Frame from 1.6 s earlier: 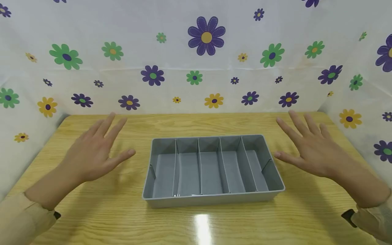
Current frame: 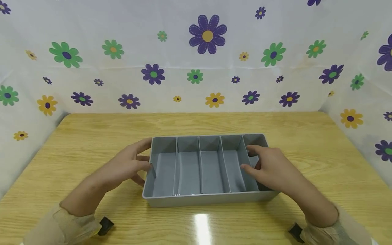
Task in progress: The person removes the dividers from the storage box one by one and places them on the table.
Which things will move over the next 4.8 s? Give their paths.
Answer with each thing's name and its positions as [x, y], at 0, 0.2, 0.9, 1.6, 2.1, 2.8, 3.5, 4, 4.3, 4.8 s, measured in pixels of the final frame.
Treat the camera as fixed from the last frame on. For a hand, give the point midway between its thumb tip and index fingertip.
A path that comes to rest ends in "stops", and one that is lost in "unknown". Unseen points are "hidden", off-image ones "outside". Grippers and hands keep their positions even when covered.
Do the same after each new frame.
gray plastic divider: [246, 161] [247, 162] [248, 162] [247, 160] [248, 159] [256, 152] [271, 137] [298, 121] [306, 118] [304, 123]
right hand: [235, 156] [236, 158] [238, 156] [239, 153] [241, 149] [247, 142] [264, 128] [291, 113] [299, 110] [296, 115]

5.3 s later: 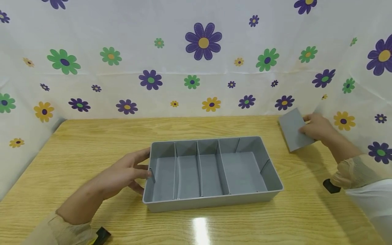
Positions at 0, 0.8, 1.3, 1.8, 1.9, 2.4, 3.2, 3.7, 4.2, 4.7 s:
gray plastic divider: [295, 129] [284, 132] stops
gray plastic divider: [222, 167] [222, 167] [222, 167] [222, 167] [222, 167] [225, 173] [227, 158] [240, 121] [271, 107] [271, 131]
right hand: [288, 125] [274, 137] [276, 134] [263, 121] [252, 124] [216, 164] [221, 152] [242, 114] [266, 102] [263, 124]

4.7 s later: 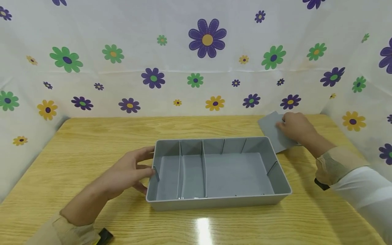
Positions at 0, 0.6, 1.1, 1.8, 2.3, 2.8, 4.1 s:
gray plastic divider: [294, 133] [294, 133] [294, 133] [288, 129] stops
gray plastic divider: [276, 131] [270, 128] [267, 126] [269, 131] stops
gray plastic divider: [204, 168] [204, 168] [204, 168] [204, 168] [204, 168] [204, 168] [216, 147]
right hand: [268, 123] [259, 147] [256, 142] [283, 132] [274, 124] [215, 148] [217, 136]

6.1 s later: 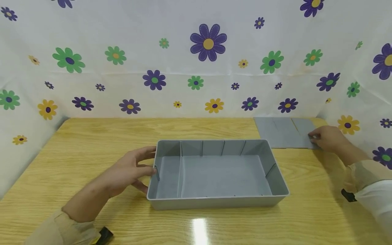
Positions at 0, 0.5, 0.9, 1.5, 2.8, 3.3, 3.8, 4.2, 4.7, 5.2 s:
gray plastic divider: [181, 169] [181, 169] [181, 169] [181, 169] [178, 156] [221, 109] [301, 122] [294, 164] [299, 162] hidden
right hand: [297, 136] [295, 136] [295, 133] [224, 124] [174, 149] [225, 100] [288, 125] [292, 164] [287, 166] unknown

